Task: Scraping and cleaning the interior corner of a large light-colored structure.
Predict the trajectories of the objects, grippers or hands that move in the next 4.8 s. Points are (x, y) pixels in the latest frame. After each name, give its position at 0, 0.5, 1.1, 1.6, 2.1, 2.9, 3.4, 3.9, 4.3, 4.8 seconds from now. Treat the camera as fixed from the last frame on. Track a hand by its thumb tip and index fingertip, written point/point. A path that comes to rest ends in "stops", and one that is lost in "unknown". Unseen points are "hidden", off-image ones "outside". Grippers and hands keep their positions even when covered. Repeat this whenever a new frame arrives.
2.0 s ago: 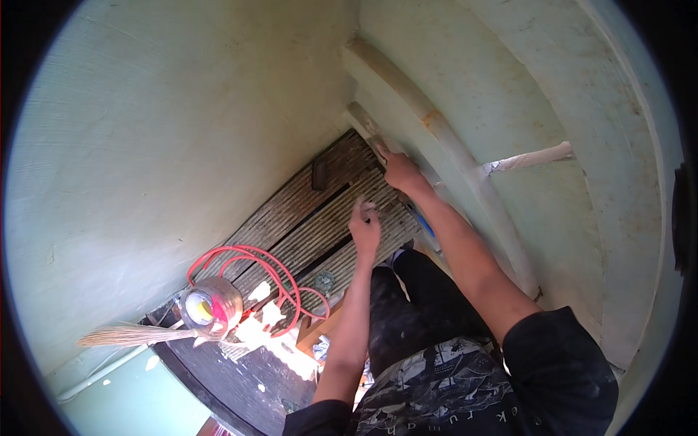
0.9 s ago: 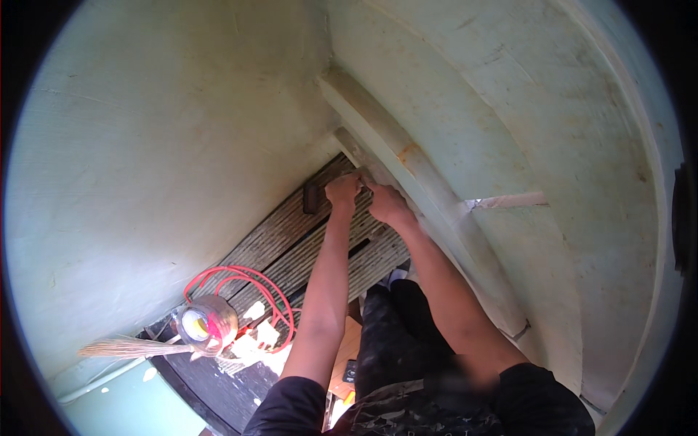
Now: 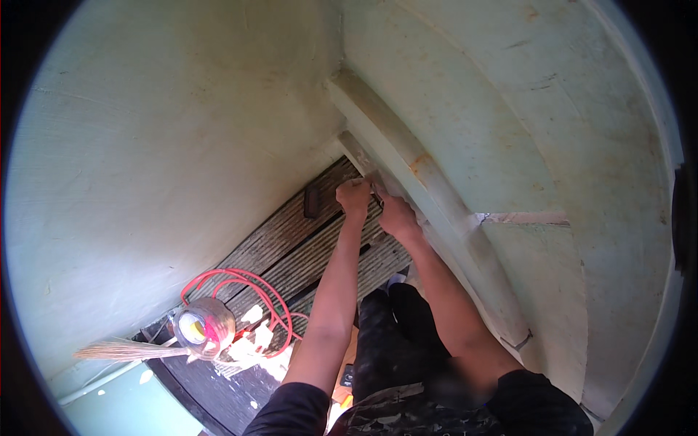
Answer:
metal scraper with black and yellow handle: (381, 191) (384, 186) (385, 193) (376, 193) (377, 186) (384, 202) (373, 186) (372, 158) (363, 153) (363, 165)
left hand: (364, 178)/(363, 187) (365, 173)/(362, 180) (364, 181)/(363, 193) (359, 178)/(357, 194) (365, 176)/(358, 191) (367, 183)/(369, 196) (374, 269)/(376, 271) (363, 278)/(365, 278) (361, 288)/(362, 287) (359, 291)/(361, 291)
right hand: (387, 210)/(377, 178) (389, 207)/(377, 177) (390, 213)/(379, 183) (382, 212)/(371, 185) (386, 208)/(373, 180) (393, 228)/(387, 200) (383, 205)/(371, 179) (375, 181)/(364, 155) (370, 179)/(359, 153) (367, 183)/(359, 162)

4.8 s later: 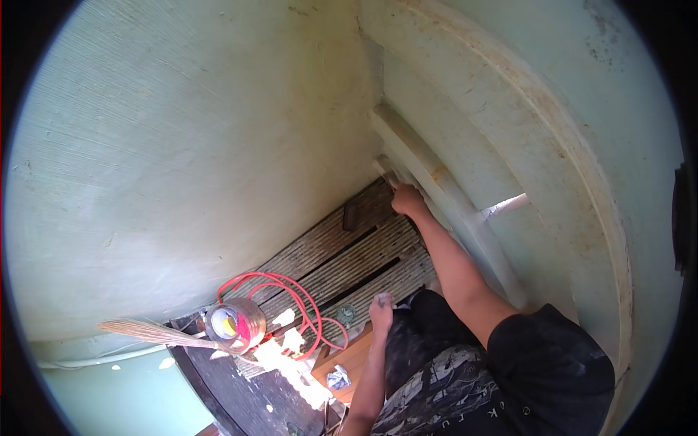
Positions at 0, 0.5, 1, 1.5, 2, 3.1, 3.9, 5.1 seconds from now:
metal scraper with black and yellow handle: (395, 184) (403, 198) (415, 217) (419, 221) (406, 219) (403, 214) (415, 211) (414, 219)
left hand: (386, 295)/(388, 296) (384, 298)/(386, 299) (388, 282)/(390, 281) (400, 206)/(403, 207) (399, 197)/(395, 206) (398, 194)/(388, 201) (407, 190)/(401, 200) (401, 265)/(403, 266)
right hand: (398, 200)/(391, 182) (405, 215)/(401, 196) (416, 236)/(411, 213) (416, 232)/(427, 220) (404, 217)/(404, 225) (401, 210)/(403, 220) (414, 223)/(418, 213) (417, 240)/(414, 223)

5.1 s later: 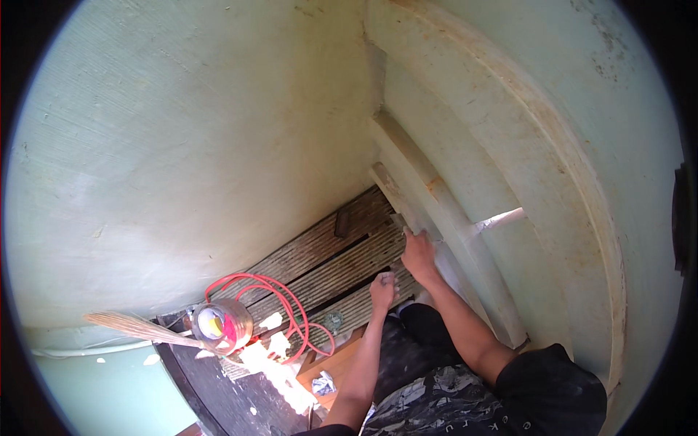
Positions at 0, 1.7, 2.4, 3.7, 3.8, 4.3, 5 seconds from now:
metal scraper with black and yellow handle: (406, 229) (389, 195) (386, 187) (380, 204) (383, 214) (411, 233) (400, 212)
left hand: (390, 275)/(392, 275) (375, 295)/(378, 294) (370, 294)/(373, 293) (370, 289)/(374, 287) (365, 274)/(368, 272) (397, 221)/(398, 222) (386, 203)/(387, 210)
right hand: (408, 251)/(406, 233) (391, 206)/(385, 191) (390, 204)/(386, 182) (380, 225)/(388, 200) (385, 235)/(392, 213) (406, 251)/(415, 236) (394, 222)/(405, 216)

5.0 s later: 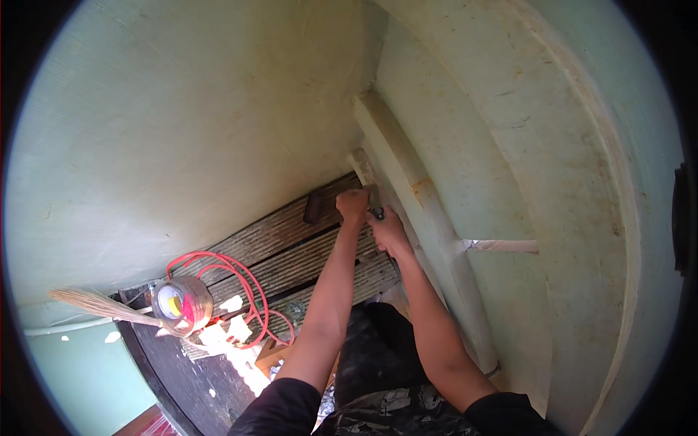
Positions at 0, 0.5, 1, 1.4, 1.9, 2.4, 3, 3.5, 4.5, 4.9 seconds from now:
metal scraper with black and yellow handle: (375, 206) (379, 202) (363, 181) (354, 185) (359, 180) (362, 184) (374, 213) (374, 198) (366, 181) (356, 183)
left hand: (361, 193)/(361, 200) (364, 188)/(361, 199) (351, 183)/(349, 185) (346, 179)/(345, 184) (352, 173)/(349, 183) (357, 175)/(353, 183) (366, 196)/(359, 206) (366, 181)/(364, 195) (356, 178)/(353, 187) (349, 178)/(347, 186)
right hand: (367, 218)/(380, 211) (366, 211)/(373, 216) (360, 185)/(361, 199) (355, 187)/(358, 208) (358, 183)/(360, 206) (360, 190)/(362, 211) (372, 230)/(384, 216) (374, 212)/(370, 197) (366, 203)/(361, 190) (363, 202)/(360, 182)

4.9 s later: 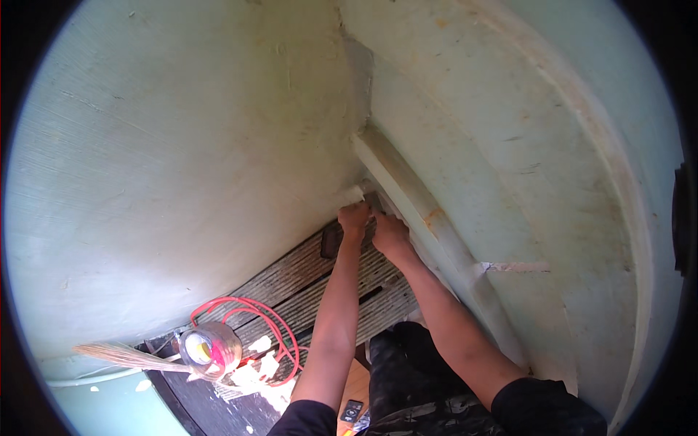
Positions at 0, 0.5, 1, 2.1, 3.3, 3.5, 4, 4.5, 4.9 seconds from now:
metal scraper with black and yellow handle: (376, 210) (383, 222) (382, 216) (385, 218) (370, 211) (379, 215) (386, 237) (401, 248) (397, 246)
left hand: (369, 206)/(368, 213) (358, 222)/(360, 223) (368, 200)/(369, 208) (367, 201)/(365, 209) (361, 192)/(353, 208) (365, 197)/(360, 213) (375, 213)/(368, 225) (389, 223)/(381, 234) (383, 222)/(378, 232)
right hand: (385, 229)/(380, 209) (384, 219)/(379, 220) (384, 222)/(382, 215) (383, 217)/(378, 225) (373, 212)/(372, 221) (378, 216)/(376, 225) (390, 238)/(387, 250) (400, 247)/(398, 260) (395, 245)/(395, 257)

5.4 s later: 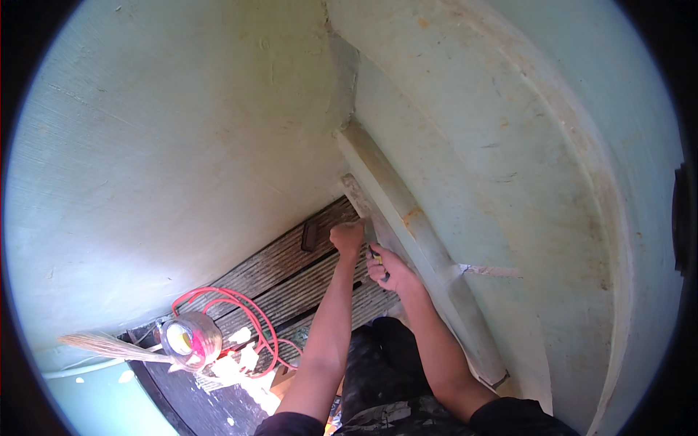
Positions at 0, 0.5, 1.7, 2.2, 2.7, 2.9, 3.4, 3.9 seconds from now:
metal scraper with black and yellow handle: (372, 243) (370, 228) (353, 224) (354, 216) (352, 216) (350, 216) (348, 213) (352, 217)
left hand: (359, 221)/(349, 229) (359, 208)/(350, 219) (346, 203)/(340, 216) (344, 196)/(337, 209) (340, 193)/(333, 208) (344, 197)/(333, 209) (340, 192)/(330, 202) (344, 195)/(339, 204)
right hand: (370, 243)/(370, 255) (370, 232)/(369, 244) (358, 224)/(357, 236) (354, 217)/(353, 229) (351, 217)/(351, 228) (349, 218)/(350, 229) (345, 216)/(345, 228) (353, 219)/(352, 231)

